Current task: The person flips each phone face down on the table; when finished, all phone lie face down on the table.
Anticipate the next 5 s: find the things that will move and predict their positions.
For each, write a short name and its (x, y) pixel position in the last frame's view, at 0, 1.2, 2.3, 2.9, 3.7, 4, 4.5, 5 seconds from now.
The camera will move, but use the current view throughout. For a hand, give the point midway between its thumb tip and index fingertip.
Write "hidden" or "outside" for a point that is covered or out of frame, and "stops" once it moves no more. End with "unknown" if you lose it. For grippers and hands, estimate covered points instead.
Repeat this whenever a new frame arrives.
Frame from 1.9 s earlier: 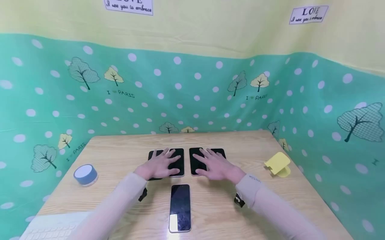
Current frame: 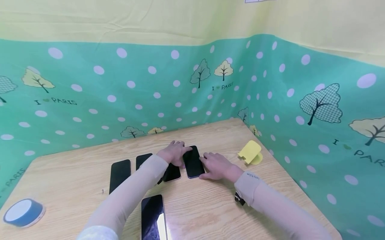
left hand: (186, 159) (187, 160) (190, 158) (188, 157) (191, 163) stops

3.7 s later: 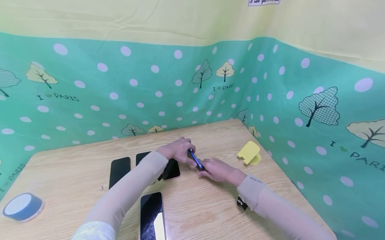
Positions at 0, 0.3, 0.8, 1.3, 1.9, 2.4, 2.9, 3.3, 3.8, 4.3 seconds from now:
left hand: (191, 162) (192, 163) (192, 163) (192, 163) (193, 160) (176, 157) (161, 162) (163, 163) stops
right hand: (195, 172) (195, 168) (196, 170) (195, 173) (194, 170) (188, 167) (171, 175) stops

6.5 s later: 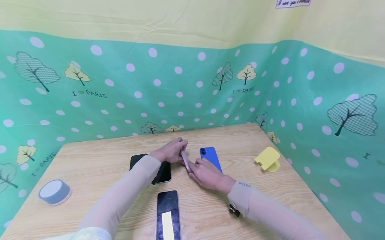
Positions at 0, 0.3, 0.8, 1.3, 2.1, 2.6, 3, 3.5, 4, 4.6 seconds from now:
left hand: (181, 159) (183, 161) (183, 163) (183, 165) (186, 165) (184, 164) (165, 162) (159, 167) stops
right hand: (186, 170) (190, 170) (188, 171) (188, 172) (189, 174) (188, 174) (178, 171) (163, 178) stops

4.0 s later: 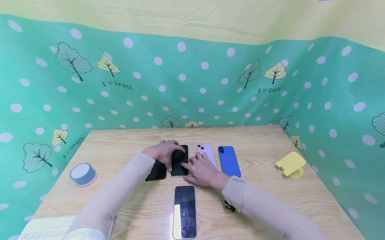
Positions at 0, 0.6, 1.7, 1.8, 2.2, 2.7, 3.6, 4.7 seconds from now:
left hand: (176, 162) (179, 163) (184, 159) (185, 159) (182, 157) (181, 157) (182, 163) (184, 166)
right hand: (179, 173) (182, 172) (184, 167) (184, 167) (180, 165) (182, 167) (185, 169) (184, 172)

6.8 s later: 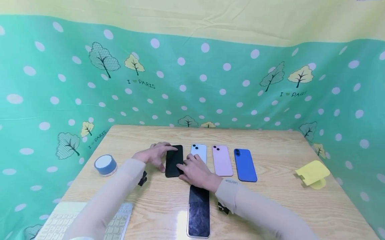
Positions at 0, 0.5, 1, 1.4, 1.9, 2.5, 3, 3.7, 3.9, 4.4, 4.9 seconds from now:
left hand: (168, 161) (169, 162) (171, 160) (174, 158) (171, 154) (169, 156) (171, 166) (172, 167) (171, 166) (172, 164) (178, 163)
right hand: (175, 172) (175, 172) (176, 169) (174, 165) (169, 165) (174, 169) (174, 169) (174, 170) (174, 170) (173, 171) (190, 165)

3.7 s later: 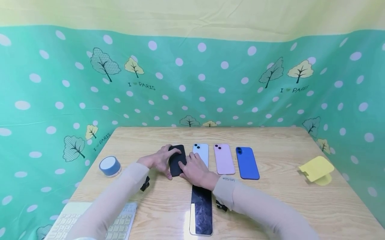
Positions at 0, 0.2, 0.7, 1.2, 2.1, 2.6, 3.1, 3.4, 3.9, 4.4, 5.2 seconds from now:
left hand: (174, 166) (173, 166) (175, 164) (180, 163) (197, 202) (197, 203) (199, 203) (201, 203) (200, 196) (196, 194) (191, 208)
right hand: (177, 169) (176, 169) (175, 171) (191, 165) (206, 223) (204, 225) (206, 225) (206, 225) (201, 219) (197, 213) (198, 218)

